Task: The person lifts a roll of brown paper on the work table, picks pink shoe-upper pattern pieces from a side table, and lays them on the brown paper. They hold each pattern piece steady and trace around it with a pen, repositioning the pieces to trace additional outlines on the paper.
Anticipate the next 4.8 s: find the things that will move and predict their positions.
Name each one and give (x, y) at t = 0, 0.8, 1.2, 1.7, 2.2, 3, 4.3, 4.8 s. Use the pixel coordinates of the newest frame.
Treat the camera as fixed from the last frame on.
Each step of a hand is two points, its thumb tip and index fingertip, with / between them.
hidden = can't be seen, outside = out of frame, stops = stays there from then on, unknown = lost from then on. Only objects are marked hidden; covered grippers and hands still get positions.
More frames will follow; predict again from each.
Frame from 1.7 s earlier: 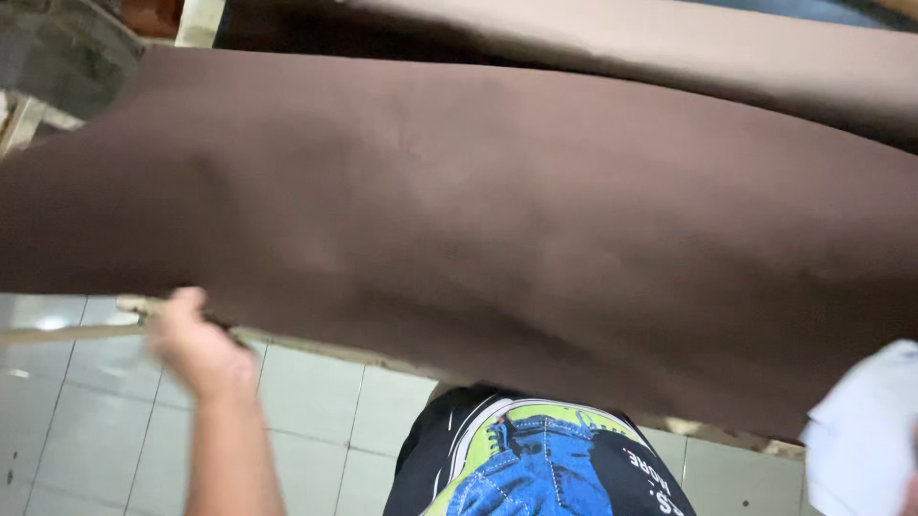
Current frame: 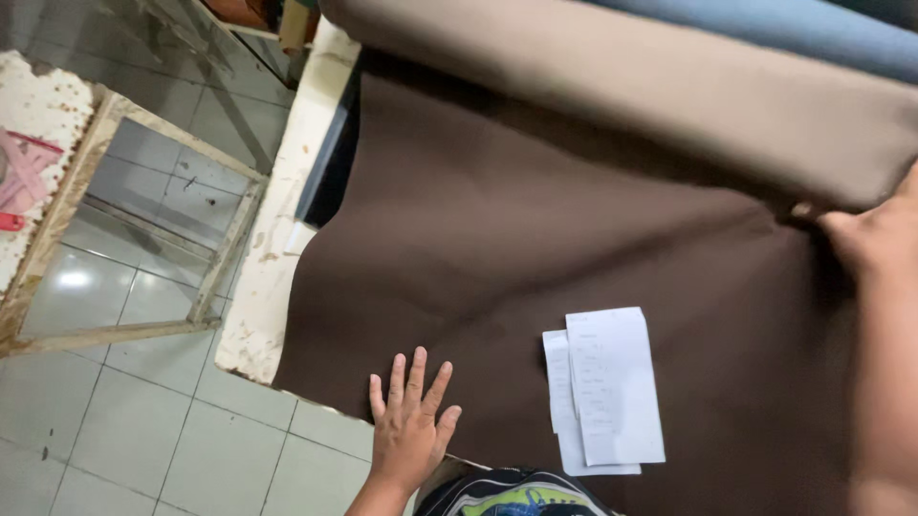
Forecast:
roll of brown paper: (574, 272) (582, 271) (601, 303) stops
white paper notes: (605, 390) (605, 390) (611, 378) (621, 369) (617, 364) (617, 373) (682, 348) (682, 348)
left hand: (457, 408)/(448, 362) (472, 399)/(461, 346) (396, 375)/(404, 332) (367, 354)/(377, 313) (363, 353)/(372, 312) (361, 355)/(370, 313) (343, 381)/(351, 333) (206, 349)/(210, 310)

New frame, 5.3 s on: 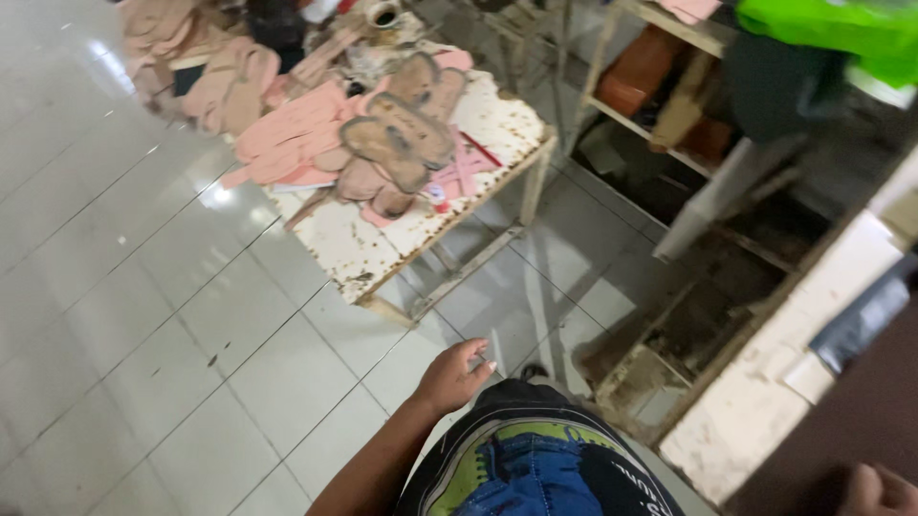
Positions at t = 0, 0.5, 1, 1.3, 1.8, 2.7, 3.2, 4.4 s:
bright green bag: (832, 29) (832, 29) (872, 51) outside (917, 186) (679, 506) (699, 493) (787, 481)
left hand: (494, 365)/(485, 340) (498, 262)/(492, 242) (538, 160)/(531, 150) (552, 127)/(545, 118) (634, 74)/(619, 39) (678, 346)/(718, 343) (763, 360)/(813, 305) (803, 471)/(830, 478)

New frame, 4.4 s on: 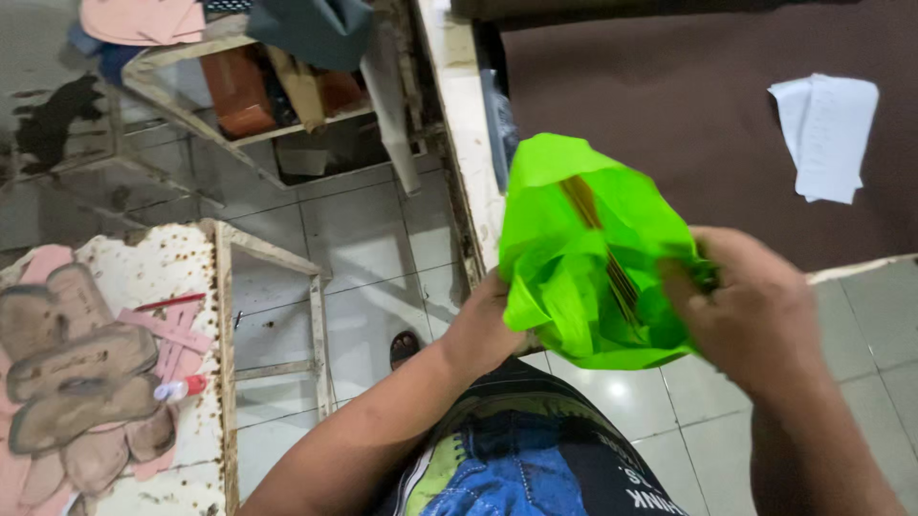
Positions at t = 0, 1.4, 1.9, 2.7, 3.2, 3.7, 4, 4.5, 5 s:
bright green bag: (595, 255) (634, 239) (658, 241) (674, 239) (623, 255) (611, 282) (462, 334) (312, 300) (172, 123)
left hand: (548, 297)/(564, 280) (512, 291)/(528, 275) (501, 281)/(519, 253) (510, 258)/(526, 218) (463, 282)/(478, 243) (523, 316)/(545, 309) (453, 332)/(479, 297) (219, 427)/(240, 396) (234, 447)/(251, 435)
right hand: (659, 268)/(680, 232) (657, 213)/(660, 210) (658, 222)/(657, 217) (658, 276)/(660, 279) (642, 292)/(643, 250) (564, 374)/(572, 281) (616, 271)/(591, 222) (426, 195)/(404, 171) (305, 139)/(298, 124)

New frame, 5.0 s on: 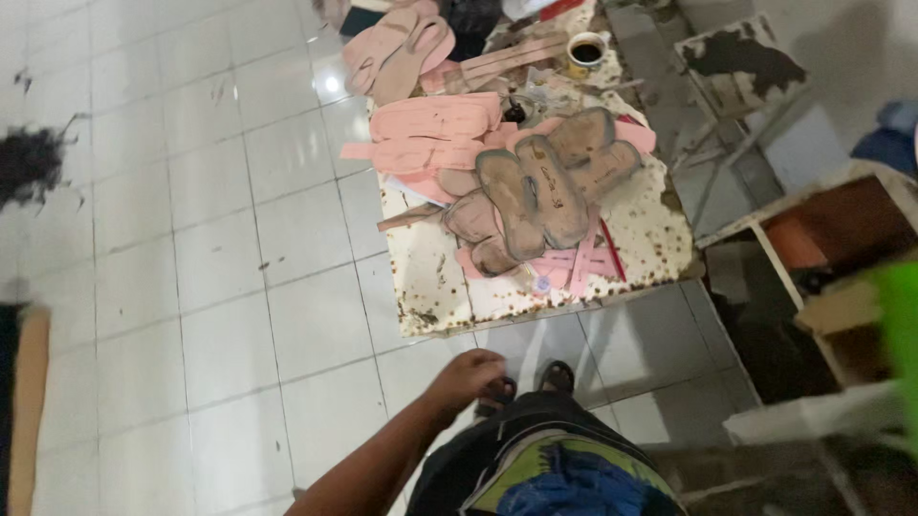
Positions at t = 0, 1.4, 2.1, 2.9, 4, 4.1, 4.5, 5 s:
pink sole-shaped pattern pieces: (433, 133) (443, 142) (411, 64) (449, 167) (506, 298) stops
pink U-shaped upper pattern: hidden hidden (392, 92) (392, 92) (431, 104) (431, 101) (397, 49) (342, 0)
stack of pink U-shaped patterns: hidden hidden (415, 128) hidden (477, 178) (478, 178) (461, 148) (424, 125)
left hand: (500, 366)/(504, 366) (393, 168)/(396, 175) (358, 66)/(361, 68) (384, 189)/(382, 192) (440, 162)/(450, 130) (442, 163)/(451, 128) (420, 119)/(437, 109) (376, 99)/(402, 104)
right hand: (849, 398)/(867, 383) (531, 335)/(538, 334) (488, 375)/(495, 378) (482, 440)/(494, 442) (407, 330)/(419, 337) (405, 328)/(417, 335) (407, 306)/(418, 315) (411, 275)/(419, 281)

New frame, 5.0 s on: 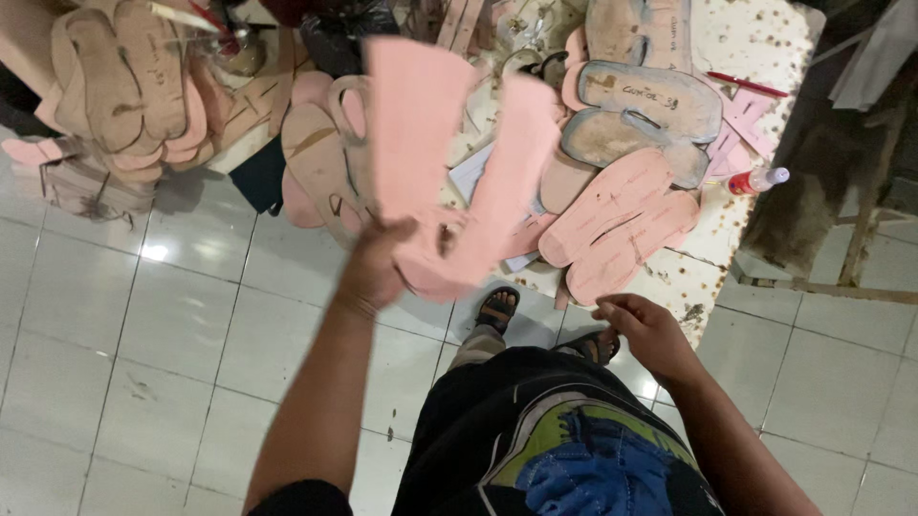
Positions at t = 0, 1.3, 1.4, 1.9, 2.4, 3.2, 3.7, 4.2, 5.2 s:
pink U-shaped upper pattern: (456, 172) (687, 269) (684, 271) (681, 276) (719, 258) (733, 287) (766, 315) (721, 298) (818, 375)
stack of pink U-shaped patterns: (459, 186) (556, 213) (548, 207) (546, 208) (546, 213) (566, 210) (571, 211) (569, 198) (613, 220)
left hand: (410, 223)/(423, 195) (530, 246)/(543, 224) (515, 238)/(536, 223) (513, 242)/(528, 231) (521, 251)/(526, 224) (557, 261)/(559, 219) (553, 256)/(551, 216) (564, 264)/(568, 229) (571, 272)/(576, 239)
right hand: (606, 309)/(599, 303) (666, 328)/(658, 321) (666, 333)/(659, 328) (659, 334)/(657, 323) (654, 331)/(666, 314) (672, 321)/(668, 321) (725, 345)/(722, 336) (691, 355)/(689, 341) (796, 423)/(792, 414)

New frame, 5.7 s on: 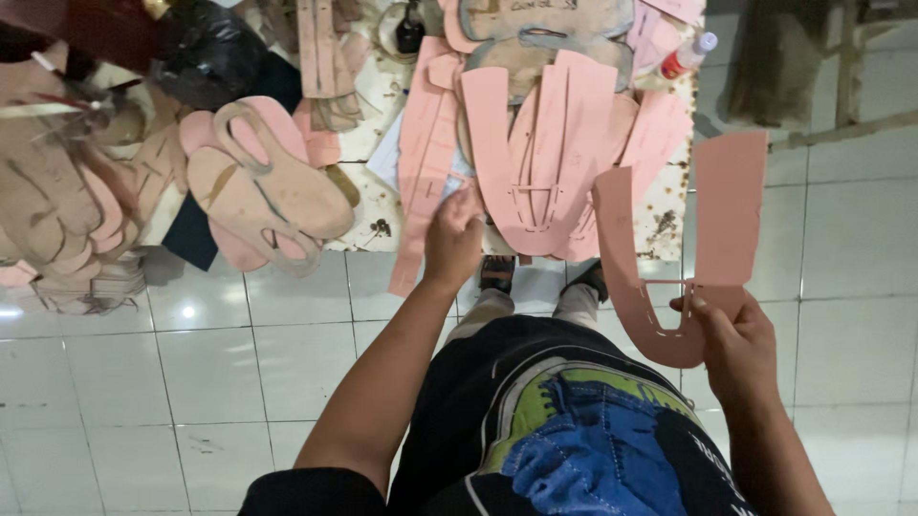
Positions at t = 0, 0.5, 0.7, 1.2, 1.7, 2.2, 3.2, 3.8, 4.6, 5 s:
pink U-shaped upper pattern: (677, 251) (668, 250) (672, 247) (673, 230) (664, 232) (693, 248) (859, 275) (827, 273) (690, 232) (570, 188)
pink U-shaped upper pattern: (427, 143) (425, 150) (406, 142) (216, 128) (377, 277) (496, 209) (692, 207) (565, 187) (518, 244) (609, 277)
long pink strip pattern: (423, 193) (423, 193) (423, 193) (423, 193) (370, 218) (399, 199) stops
left hand: (471, 215)/(458, 189) (413, 170)/(410, 165) (380, 189)/(380, 179) (242, 203)/(242, 189) (357, 230)/(395, 234) (408, 207)/(420, 229) (637, 197)/(649, 227) (440, 201)/(456, 212) (508, 241)/(524, 231) (512, 217)/(518, 216)
right hand: (701, 301)/(695, 288) (670, 302)/(667, 293) (670, 298)/(670, 288) (669, 285)/(669, 278) (658, 284)/(657, 276) (687, 305)/(683, 295) (839, 338)/(827, 323) (858, 321)/(827, 311) (761, 297)/(742, 284) (794, 324)/(777, 306)

